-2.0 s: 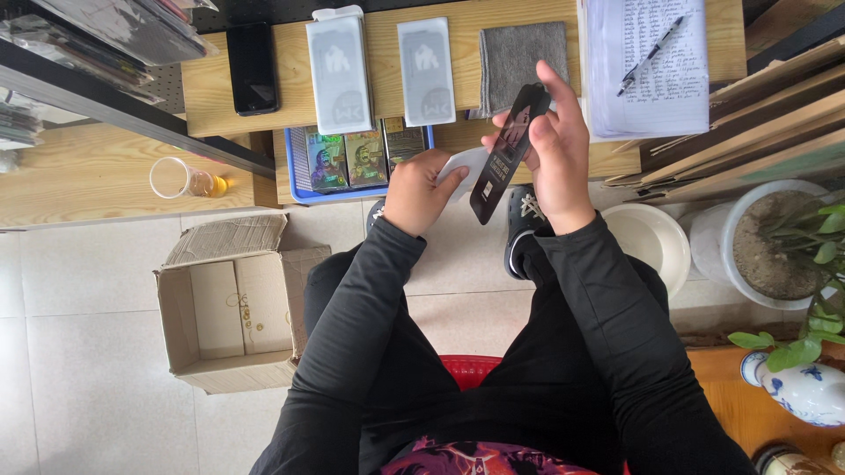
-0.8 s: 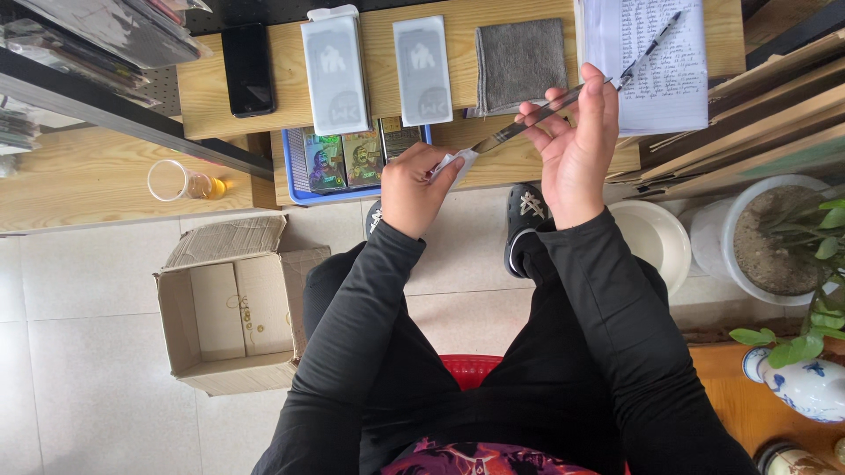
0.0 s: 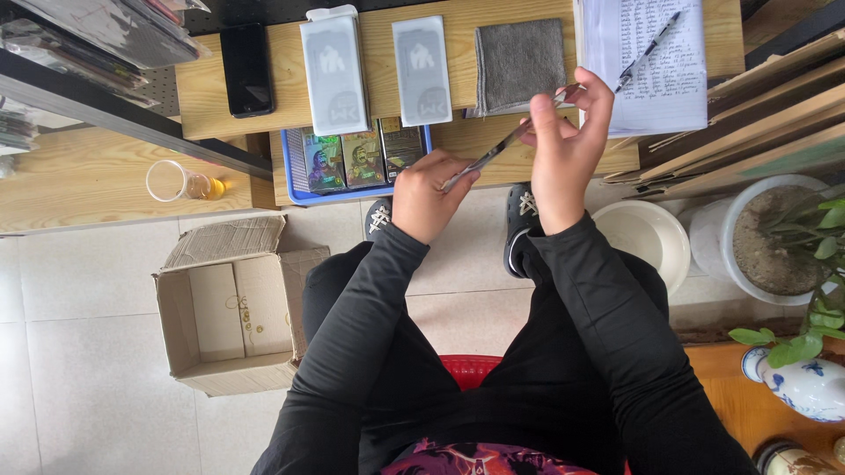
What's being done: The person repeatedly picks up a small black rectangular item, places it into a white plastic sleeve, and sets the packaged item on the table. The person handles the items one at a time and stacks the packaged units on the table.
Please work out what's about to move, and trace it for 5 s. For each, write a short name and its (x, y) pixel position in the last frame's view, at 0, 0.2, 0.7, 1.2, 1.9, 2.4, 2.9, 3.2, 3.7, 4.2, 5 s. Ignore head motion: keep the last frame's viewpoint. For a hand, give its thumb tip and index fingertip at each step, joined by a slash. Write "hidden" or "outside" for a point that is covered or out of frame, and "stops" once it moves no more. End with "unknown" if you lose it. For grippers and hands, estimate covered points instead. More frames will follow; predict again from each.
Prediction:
black glass screen protector: (508, 140) (492, 129) hidden hidden hidden hidden hidden hidden hidden hidden hidden
white plastic sleeve: (457, 177) (470, 179) (450, 200) (456, 185) (449, 192) (414, 157) (416, 151) (468, 190) (468, 197) (416, 160) (341, 78)
left hand: (473, 173)/(472, 167) (473, 169)/(466, 178) (454, 150)/(455, 155) (474, 170)/(468, 163) (474, 162)/(465, 163) (420, 127)/(412, 132) (400, 121)/(407, 137) (461, 160)/(452, 172) (469, 170)/(453, 182) (399, 125)/(407, 146) (342, 118)/(317, 92)
right hand: (541, 97)/(574, 77) (496, 123)/(513, 91) (463, 165)/(462, 135) (486, 147)/(485, 130) (467, 152)/(469, 142) (432, 220)/(436, 225) (417, 216)/(416, 224) (472, 152)/(465, 164) (504, 120)/(516, 156) (430, 204)/(434, 214) (457, 155)/(453, 183)

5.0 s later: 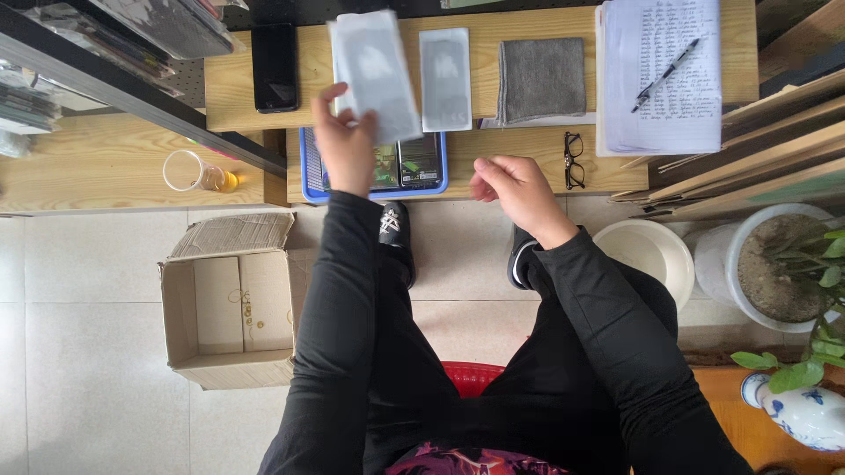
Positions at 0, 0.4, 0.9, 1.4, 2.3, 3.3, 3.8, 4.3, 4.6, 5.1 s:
white plastic sleeve: (376, 79) (358, 74) stops
white plastic sleeve: (445, 79) (445, 79) (445, 79) (457, 75) (511, 110) (460, 170) (460, 169) (512, 211) (523, 225) (521, 239)
black glass screen protector: hidden hidden hidden hidden hidden hidden (444, 90) (523, 152) (545, 152) (614, 145)
left hand: (368, 119)/(347, 92) (363, 111)/(348, 95) (366, 116)/(350, 93) (450, 118)/(449, 140) (475, 166)/(476, 172) (408, 130)/(491, 150) (404, 126)/(477, 141) (509, 179)/(534, 202) (512, 219)/(539, 211) (507, 235)/(556, 232)
right hand: (479, 162)/(473, 188) (461, 197)/(462, 199) (450, 218)/(450, 208) (460, 216)/(457, 208) (492, 146)/(494, 170) (447, 204)/(445, 208) (462, 205)/(459, 196) (537, 146)/(536, 146) (579, 118)/(566, 118) (721, 90)/(664, 78)

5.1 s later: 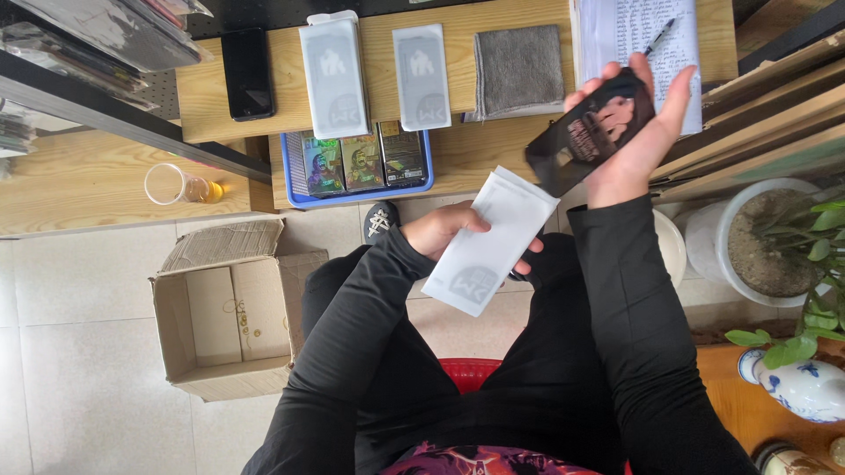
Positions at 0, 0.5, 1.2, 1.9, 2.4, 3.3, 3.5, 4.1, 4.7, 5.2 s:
white plastic sleeve: (490, 240) (465, 257) (431, 197) (365, 146) (431, 184) (387, 169) (412, 186) (425, 187) (431, 195) (441, 201)
black glass screen protector: (590, 133) (488, 203) (456, 182) (393, 156) (452, 186) (410, 163) (430, 178) (435, 183) (440, 187) (453, 197)
left hand: (488, 232)/(538, 225) (461, 167)/(528, 189) (426, 145)/(480, 140) (346, 125)/(405, 108) (420, 147)/(460, 143) (361, 124)/(430, 116) (394, 132)/(448, 126) (406, 144)/(459, 145) (413, 135)/(451, 138) (426, 163)/(474, 162)
right hand: (692, 71)/(635, 63) (522, 112)/(476, 141) (491, 173)/(470, 107) (410, 281)/(377, 235) (465, 196)/(448, 127) (420, 276)/(382, 231) (433, 244)/(396, 198) (458, 234)/(423, 166) (444, 225)/(409, 174) (468, 193)/(447, 130)

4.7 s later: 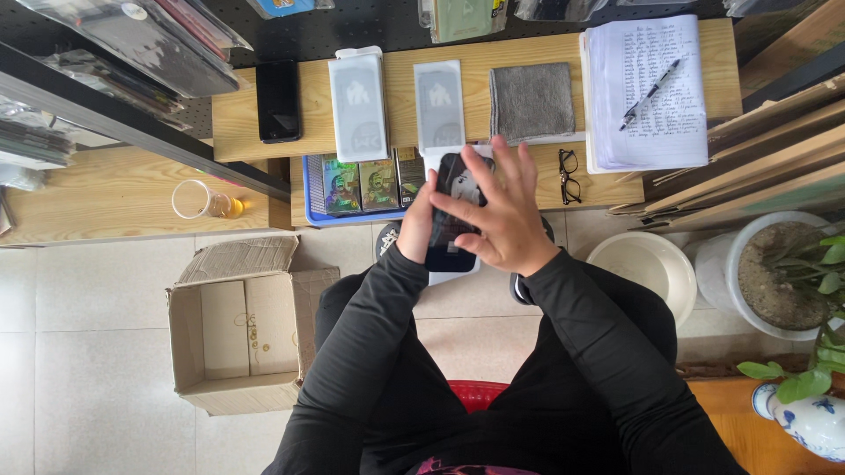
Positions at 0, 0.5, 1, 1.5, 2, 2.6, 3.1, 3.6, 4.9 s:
white plastic sleeve: (446, 218) (456, 224) (437, 209) (414, 179) (397, 197) (416, 194) (399, 197) (398, 186) (458, 179)
black glass screen protector: (456, 211) (468, 221) (454, 210) (440, 198) (383, 173) (404, 171) (390, 172) (417, 176) (474, 193)
left hand: (431, 162)/(467, 166) (443, 188)/(488, 188) (419, 171)/(477, 177) (406, 162)/(446, 153) (338, 145)/(382, 118) (363, 145)/(411, 128) (337, 143)/(391, 125) (373, 144)/(420, 131) (498, 207)/(461, 138)
right hand: (459, 247)/(428, 198) (483, 217)/(464, 159) (491, 204)/(481, 143) (478, 210)/(461, 154) (452, 246)/(427, 203) (433, 279)/(412, 230) (458, 249)/(439, 200) (440, 281)/(417, 238) (479, 187)/(493, 132)

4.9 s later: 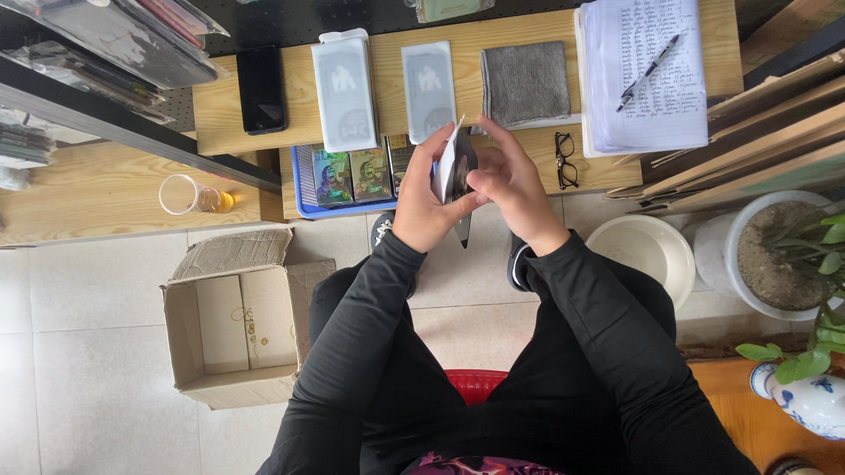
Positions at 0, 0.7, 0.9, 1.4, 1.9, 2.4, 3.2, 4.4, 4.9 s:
white plastic sleeve: (448, 168) (443, 189) (450, 198) (449, 199) (451, 199) (449, 200) (450, 207) (462, 170) (441, 207)
black glass screen protector: (465, 182) (508, 181) (507, 183) (503, 181) (500, 184) (496, 187) (488, 186) (483, 174) (472, 172)
left hand: (490, 196)/(450, 124) (458, 172)/(467, 144) (460, 175)/(472, 162) (455, 167)/(467, 167) (450, 164)/(463, 167) (450, 163)/(461, 165) (457, 160)/(469, 164) (494, 184)/(470, 132) (441, 156)/(481, 153)
right hand: (469, 176)/(483, 117) (556, 139)/(488, 116) (555, 139)/(485, 119) (548, 133)/(479, 124) (544, 141)/(479, 143) (540, 148)/(477, 150) (516, 152)/(471, 148) (492, 154)/(509, 109) (519, 140)/(510, 112)

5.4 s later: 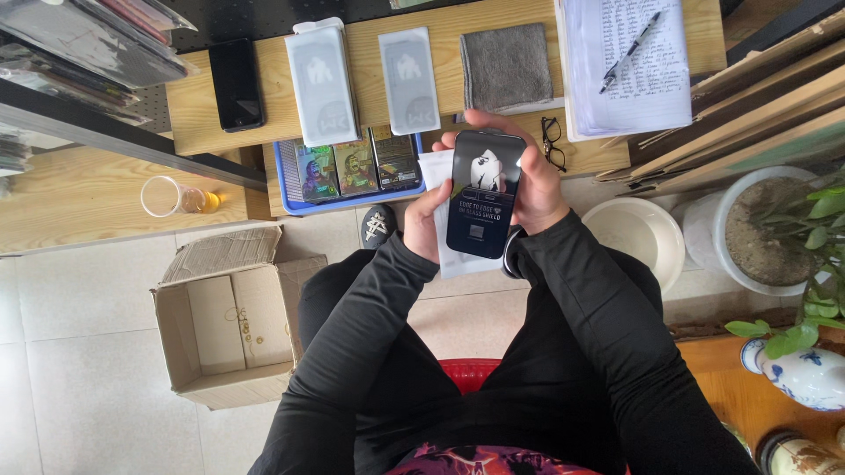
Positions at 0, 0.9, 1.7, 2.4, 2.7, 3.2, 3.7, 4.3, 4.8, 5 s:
white plastic sleeve: (445, 218) (432, 177) (439, 179) (442, 186) (443, 188) (443, 187) (456, 192) (451, 196) (456, 215) (468, 218)
black glass screen protector: (485, 193) (523, 179) (515, 179) (510, 185) (509, 186) (508, 187) (547, 146) (509, 176) (549, 140) (545, 137)
left hand: (448, 164)/(483, 167) (424, 157)/(441, 134) (432, 160)/(450, 134) (436, 163)/(453, 143) (437, 162)/(457, 146) (437, 162)/(459, 150) (453, 167)/(459, 183) (459, 176)/(453, 185) (463, 172)/(458, 181) (480, 193)/(479, 196)
right hand: (531, 152)/(469, 114) (557, 123)/(494, 107) (538, 123)/(480, 117) (537, 128)/(473, 123) (539, 133)/(471, 125) (542, 134)/(470, 125) (613, 81)/(546, 67) (513, 129)/(482, 94) (617, 74)/(549, 60) (615, 74)/(550, 60)

